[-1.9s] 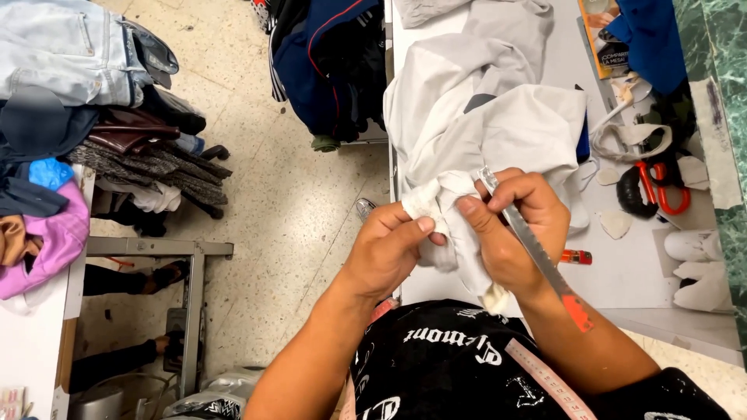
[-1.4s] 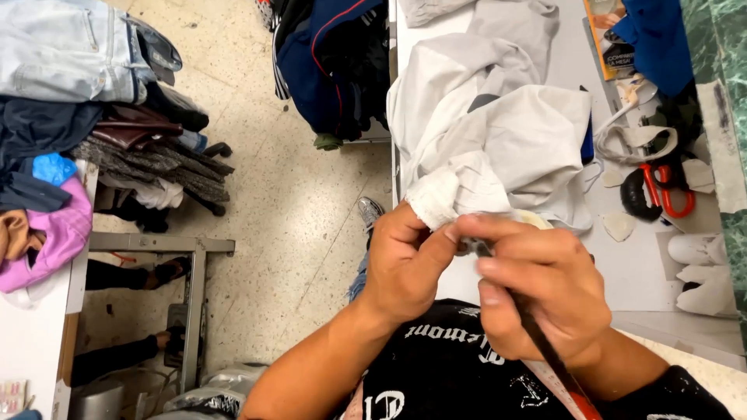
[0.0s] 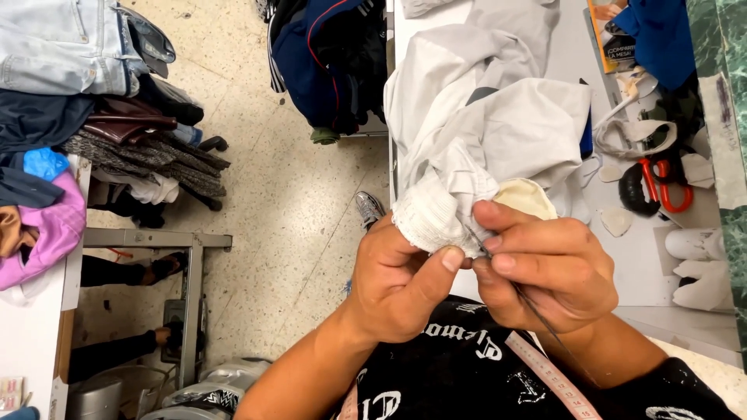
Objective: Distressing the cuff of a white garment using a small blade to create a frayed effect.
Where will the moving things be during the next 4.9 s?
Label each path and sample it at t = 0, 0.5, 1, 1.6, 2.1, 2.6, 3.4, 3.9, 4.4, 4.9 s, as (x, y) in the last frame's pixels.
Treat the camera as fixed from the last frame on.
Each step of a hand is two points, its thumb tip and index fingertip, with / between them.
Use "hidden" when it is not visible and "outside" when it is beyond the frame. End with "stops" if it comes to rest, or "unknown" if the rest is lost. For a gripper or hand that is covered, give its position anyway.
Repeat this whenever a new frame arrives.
metal blade with orange end: (535, 313) (557, 323) (568, 329) (559, 230) (534, 203) (543, 217) (548, 309) (563, 322) stops
left hand: (453, 252)/(468, 246) (458, 279)/(473, 290) (441, 297)/(458, 306) (454, 216)/(461, 228) (473, 249)/(464, 218) (439, 205)/(442, 240) (472, 254)/(483, 277) (468, 262)/(477, 290) (462, 273)/(476, 302) (460, 281)/(478, 305)
right hand: (481, 264)/(507, 260) (515, 288)/(539, 277) (526, 292)/(550, 285) (526, 185)/(520, 163) (488, 146)/(517, 171) (489, 160)/(529, 187) (512, 280)/(552, 277) (524, 292)/(552, 287) (531, 297)/(558, 291) (529, 297)/(560, 293)

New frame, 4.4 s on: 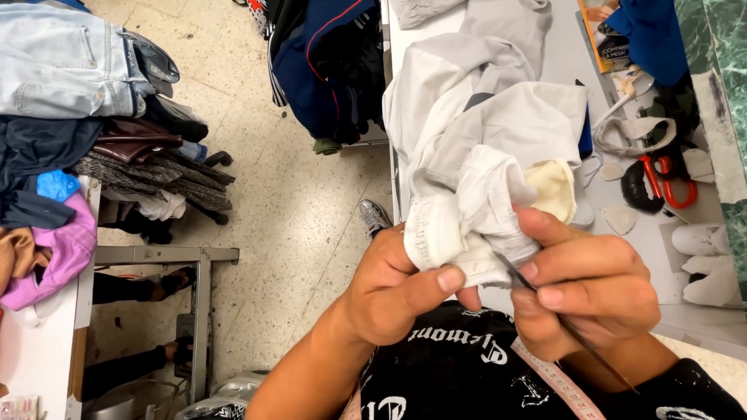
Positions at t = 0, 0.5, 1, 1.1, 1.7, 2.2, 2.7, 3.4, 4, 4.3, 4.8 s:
metal blade with orange end: (563, 322) (562, 321) (574, 329) (567, 324) (569, 336) (622, 307) (570, 233) (524, 334) (534, 311) (539, 309) (622, 258)
left hand: (458, 277)/(475, 305) (457, 285)/(477, 308) (453, 297)/(472, 316) (452, 297)/(471, 317) (439, 309)/(458, 324) (438, 286)/(457, 276) (446, 235)/(460, 244) (450, 228)/(455, 258) (458, 241)/(466, 277) (458, 250)/(465, 282) (442, 224)/(429, 176)
right hand: (530, 298)/(556, 292) (528, 299)/(557, 293) (543, 300)/(579, 302) (530, 300)/(565, 299) (534, 307)/(567, 311) (607, 303)/(597, 266) (489, 196)/(525, 201) (499, 318)/(485, 298) (498, 282)/(519, 280) (503, 278)/(519, 274) (629, 238)/(572, 204)

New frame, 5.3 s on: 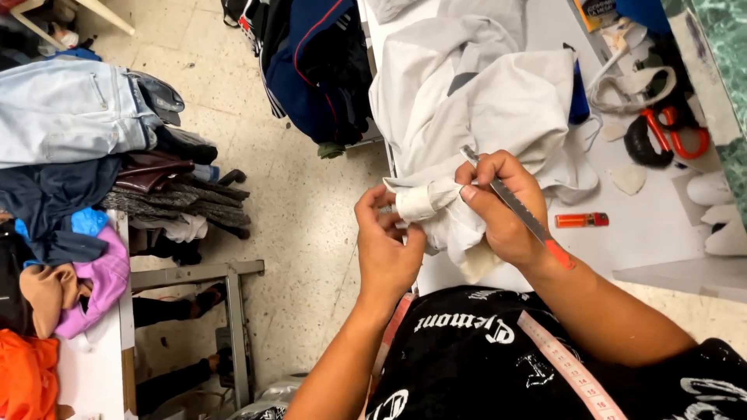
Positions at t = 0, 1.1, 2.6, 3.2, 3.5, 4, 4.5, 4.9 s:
white garment with elastic cuffs: (469, 119) (481, 113) (435, 108) (430, 109) (430, 113) (422, 118) (424, 118) (436, 111)
metal blade with orange end: (519, 208) (517, 208) (491, 178) (507, 277) (517, 282) (524, 259) stops
left hand: (413, 231)/(381, 194) (442, 232)/(444, 204) (403, 208)/(404, 227) (415, 196)/(420, 203) (424, 206)/(433, 216) (433, 220)/(442, 216) (437, 223)/(455, 204) (446, 222)/(462, 201)
right hand: (463, 187)/(483, 185) (457, 189)/(478, 187) (418, 173)/(435, 173) (483, 260)/(443, 239) (476, 247)/(463, 231) (488, 234)/(520, 226) (486, 235)/(508, 233) (485, 234)/(499, 233)

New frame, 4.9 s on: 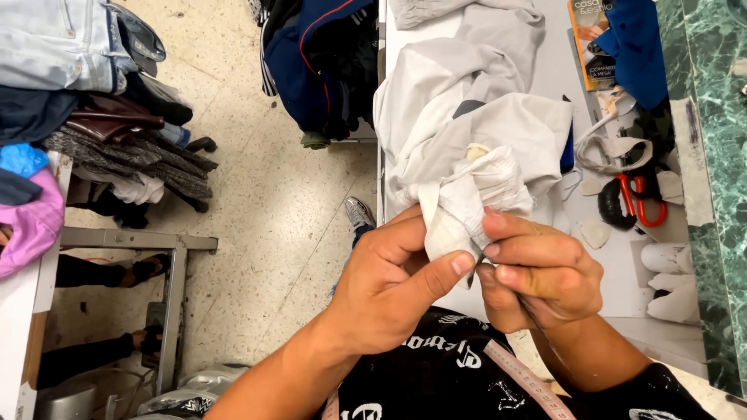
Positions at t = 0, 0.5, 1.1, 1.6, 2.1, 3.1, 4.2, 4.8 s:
white garment with elastic cuffs: (472, 140) (493, 137) (550, 136) (625, 220) (658, 190) (502, 105) (502, 107) (493, 121)
metal blade with orange end: (525, 310) (542, 310) (599, 274) hidden hidden (577, 307) (605, 327) (597, 258)
left hand: (466, 257)/(482, 237) (480, 250)/(495, 231) (533, 231)/(525, 207) (659, 310)/(650, 304) (672, 322)/(654, 304) (506, 226)/(495, 226) (531, 266)/(540, 249) (484, 206)/(481, 205)
right hand: (489, 272)/(505, 275) (498, 264)/(515, 273) (530, 215)/(562, 225) unknown

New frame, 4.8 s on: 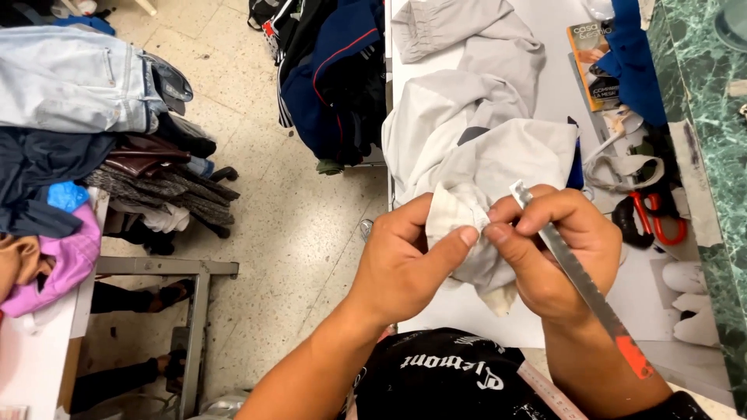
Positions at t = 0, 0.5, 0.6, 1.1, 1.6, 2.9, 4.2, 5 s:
white garment with elastic cuffs: (476, 154) (485, 147) (483, 148) (478, 142) (483, 139) (562, 131) (520, 145) (508, 147)
metal blade with orange end: (580, 278) (601, 319) (583, 361) (540, 314) (531, 301) (660, 297) (533, 301) (563, 307)
left hand: (471, 232)/(470, 230) (467, 226)/(464, 223) (473, 224)/(464, 223) (473, 229)/(474, 224) (477, 235)/(481, 218) (456, 225)/(476, 187) (460, 234)/(464, 208) (468, 262)/(488, 207)
right hand: (492, 227)/(523, 230) (529, 284)/(540, 259) (561, 353)/(514, 322) (504, 256)/(548, 256) (495, 252)/(523, 255) (655, 264)/(628, 225) (492, 263)/(524, 264) (536, 278)/(571, 279)

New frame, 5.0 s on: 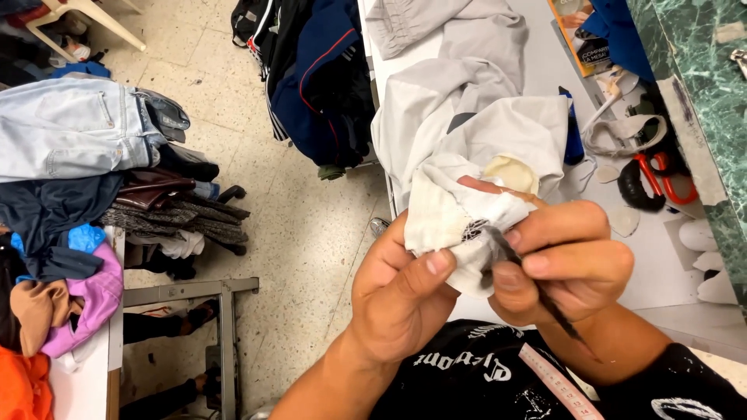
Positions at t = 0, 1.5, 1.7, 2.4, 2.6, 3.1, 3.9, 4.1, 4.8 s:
white garment with elastic cuffs: (469, 140) (466, 138) (466, 137) (448, 155) (444, 158) (434, 163) (429, 165) (431, 163) (443, 154)
metal blade with orange end: (542, 294) (543, 234) (525, 226) (491, 237) (507, 237) (506, 348) (523, 312) (521, 308) (522, 294)
left hand: (446, 259)/(463, 201) (417, 222)/(419, 208) (400, 230)/(412, 204) (400, 225)/(422, 225) (402, 232)/(408, 228) (409, 240)/(414, 228) (411, 265)/(430, 236) (411, 264)/(429, 230) (404, 254)/(442, 212)
right hand: (512, 268)/(547, 264) (490, 168)/(529, 190) (476, 162)/(506, 180) (405, 221)/(437, 220) (423, 214)/(452, 212) (462, 311)/(434, 297) (478, 285)/(505, 276) (475, 284)/(493, 278) (474, 266)/(498, 261)

